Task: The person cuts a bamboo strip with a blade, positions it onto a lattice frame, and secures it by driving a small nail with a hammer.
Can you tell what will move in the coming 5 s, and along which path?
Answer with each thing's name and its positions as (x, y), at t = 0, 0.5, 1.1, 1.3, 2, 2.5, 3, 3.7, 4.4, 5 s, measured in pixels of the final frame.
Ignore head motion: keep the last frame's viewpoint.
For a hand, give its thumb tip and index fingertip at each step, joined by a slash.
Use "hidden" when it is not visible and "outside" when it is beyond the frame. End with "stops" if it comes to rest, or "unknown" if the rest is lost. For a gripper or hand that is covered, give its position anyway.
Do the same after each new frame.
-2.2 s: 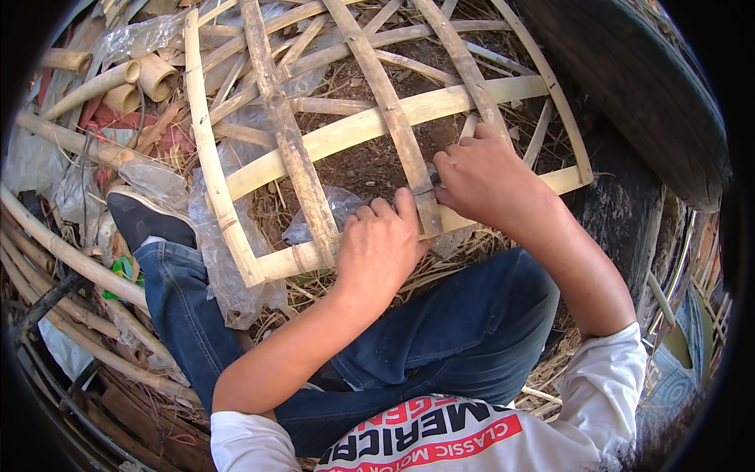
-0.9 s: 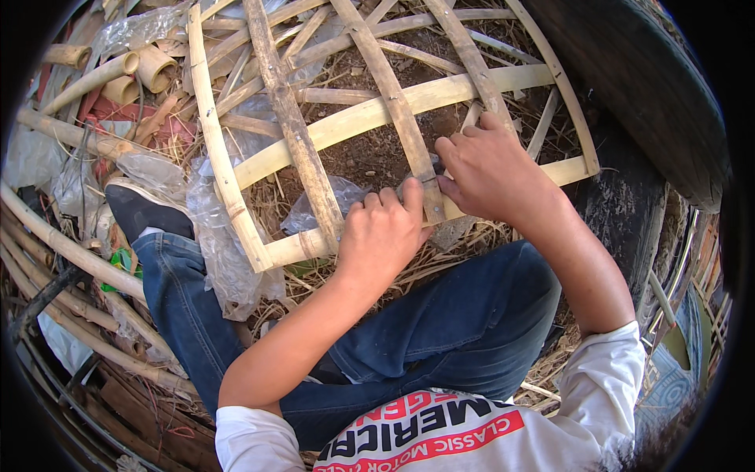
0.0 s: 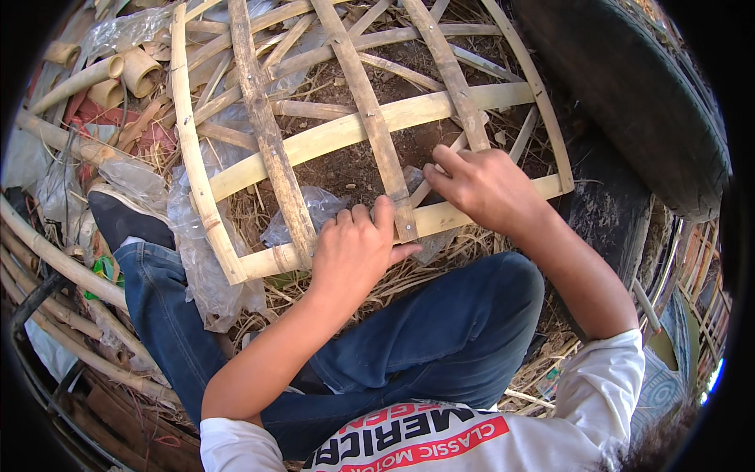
short thin bamboo strip: (427, 185) (451, 161) (450, 150) (453, 144) (451, 144) (454, 144) (455, 140) (434, 194) (429, 193) (427, 191)
left hand: (413, 250)/(373, 213) (413, 253)/(373, 224) (400, 251)/(375, 226) (397, 255)/(372, 226) (393, 260)/(373, 230) (405, 257)/(377, 230) (403, 249)/(379, 230) (408, 252)/(379, 220) (401, 251)/(376, 213) (419, 260)/(370, 197)
right hand: (452, 184)/(448, 178) (455, 192)/(435, 176) (443, 190)/(435, 183) (444, 193)/(432, 185) (453, 190)/(441, 180) (453, 188)/(445, 179) (458, 188)/(442, 171) (457, 181)/(446, 172) (453, 179)/(454, 172) (449, 176)/(455, 170)

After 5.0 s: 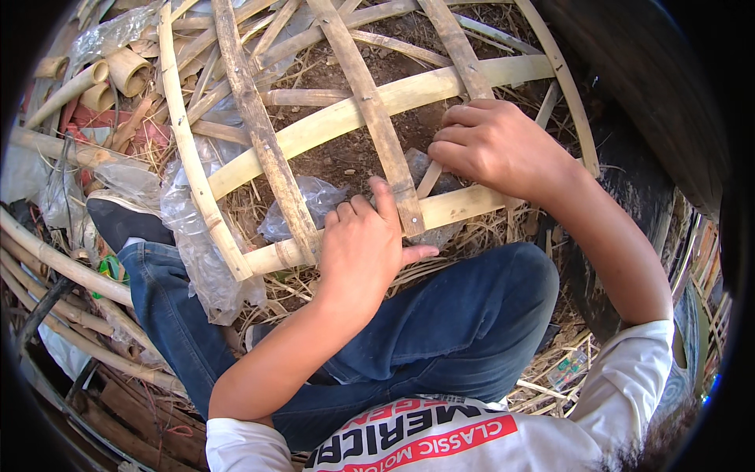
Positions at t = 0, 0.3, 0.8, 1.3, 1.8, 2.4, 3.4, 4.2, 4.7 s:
short thin bamboo strip: (431, 177) (433, 168) (445, 139) (445, 139) (445, 139) (445, 139) (445, 139) (464, 107) (464, 103)
left hand: (424, 250)/(370, 184) (428, 250)/(368, 199) (430, 246)/(367, 188) (429, 237)/(378, 185) (425, 233)/(372, 173) (426, 437)/(383, 417) unknown
right hand: (455, 160)/(461, 153) (459, 167)/(449, 152) (455, 218)/(434, 182) (451, 218)/(413, 183) (449, 210)/(411, 184) (463, 230)/(475, 186) (480, 325)/(520, 302) (483, 132)/(503, 105) (488, 129)/(503, 105)

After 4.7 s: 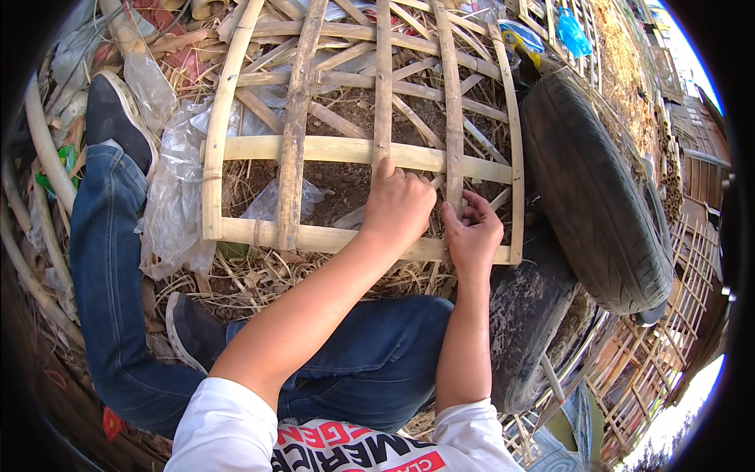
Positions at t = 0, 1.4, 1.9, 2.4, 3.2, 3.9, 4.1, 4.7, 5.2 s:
short thin bamboo strip: (436, 183) (413, 201) stops
small metal nail: hidden hidden hidden hidden hidden (456, 335) (429, 271) (395, 235) (402, 266)
left hand: (414, 196)/(413, 198) (337, 228)/(336, 189) (155, 269)/(126, 242) (172, 331)/(129, 300) (243, 324)/(219, 296) (348, 340)/(353, 323) (347, 301)/(349, 280) (374, 266)/(378, 221) (380, 279)/(379, 263)
right hand: (444, 206)/(461, 195) (482, 326)/(498, 318) (412, 381)/(422, 376) (428, 358)/(432, 350) (424, 360)/(427, 358) (461, 345)/(464, 337) (437, 287)/(440, 278) (405, 248)/(405, 237) (392, 268)/(399, 256)

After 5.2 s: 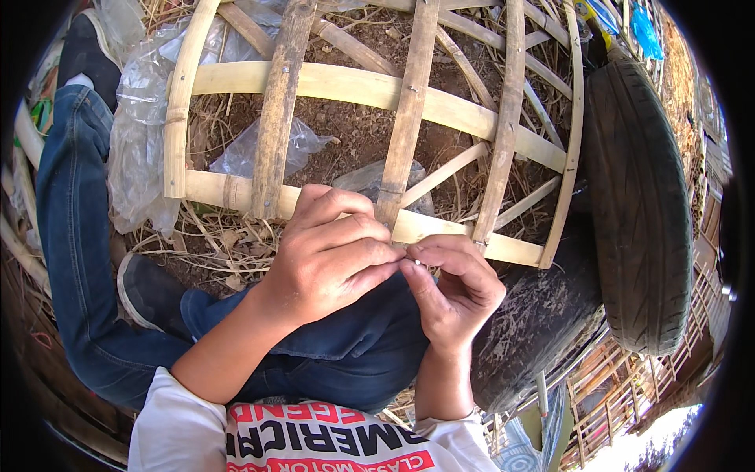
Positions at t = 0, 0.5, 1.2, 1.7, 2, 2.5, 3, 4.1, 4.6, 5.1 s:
ball-peen hammer with pale handle: (543, 394) (543, 394) (543, 394) (543, 394) (543, 394) (543, 394) (544, 375) (572, 383) (474, 316) (443, 262)
small metal nail: (415, 261) (398, 219) (398, 219) (396, 219) (394, 219) (385, 220) hidden hidden (387, 201) (389, 205)
left hand: (384, 268)/(386, 252) (381, 244)/(382, 209) (384, 227)/(385, 212) (381, 227)/(382, 213) (386, 226)/(379, 219) (386, 216)/(370, 220) (367, 195)/(348, 201) (375, 189)/(354, 196) (386, 199)/(365, 201) (385, 210)/(373, 210)
right hand: (401, 261)/(414, 250) (405, 226)/(411, 222) (402, 231)/(403, 227) (400, 234)/(399, 223) (404, 236)/(398, 220) (522, 338)/(544, 323) (552, 402)/(561, 400) (560, 391)/(563, 392) (462, 364)/(449, 359) (431, 313)/(427, 317)

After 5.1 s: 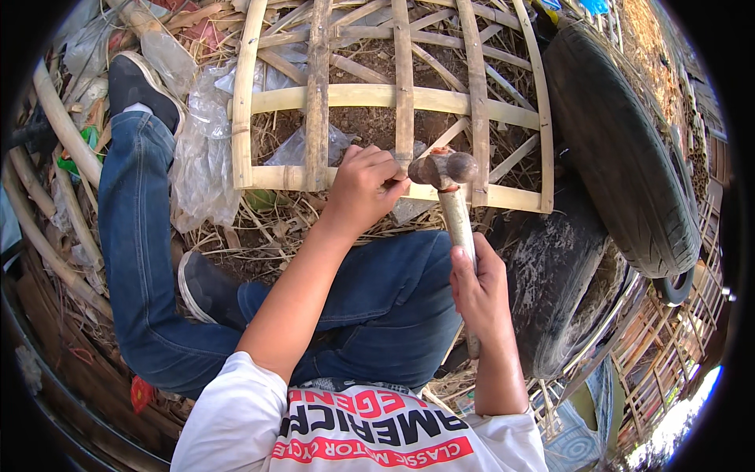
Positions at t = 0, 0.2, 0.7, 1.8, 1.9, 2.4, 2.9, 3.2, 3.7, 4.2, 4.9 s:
ball-peen hammer with pale handle: (455, 212) (460, 214) (453, 216) (448, 220) (465, 223) (463, 227) (472, 233) (479, 232) (459, 227) (443, 218) (474, 229)
left hand: (404, 183)/(395, 181) (404, 184)/(397, 181) (404, 184)/(396, 182) (408, 180)/(400, 180) (409, 181)/(401, 181) (410, 180)/(400, 180) (410, 183)/(401, 180) (413, 180)/(402, 182) (413, 186)/(412, 157) (412, 185)/(406, 164) (420, 181)/(414, 158)
right hand: (453, 248)/(453, 258) (453, 253)/(452, 259) (455, 257)/(458, 258) (457, 252)/(458, 265) (461, 257)/(461, 271) (465, 262)/(463, 275) (458, 262)/(455, 274) (457, 258)/(462, 268) (459, 259)/(460, 274) (451, 251)/(458, 257) (474, 262)/(465, 258)

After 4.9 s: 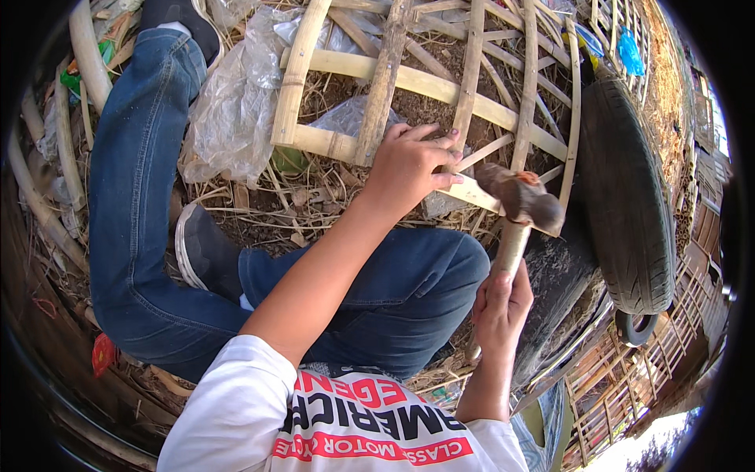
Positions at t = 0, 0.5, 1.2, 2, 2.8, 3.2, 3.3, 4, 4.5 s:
ball-peen hammer with pale handle: (514, 237) (480, 221) (498, 239) (509, 232) (507, 237) (509, 239) (507, 237) (493, 229) (517, 239)
left hand: (454, 180)/(453, 157) (449, 179)/(451, 156) (454, 180)/(454, 162) (454, 193)/(452, 158) (445, 204)/(451, 150) (442, 206)/(452, 151) (443, 206)/(453, 151) (445, 203)/(454, 149) (446, 200)/(455, 147)
right hand: (503, 265)/(487, 261) (477, 254)/(474, 265) (480, 268)/(475, 272) (494, 255)/(484, 270) (502, 265)/(484, 273) (503, 269)/(490, 257) (500, 266)/(488, 256) (490, 255)/(484, 255) (488, 260)/(483, 262)

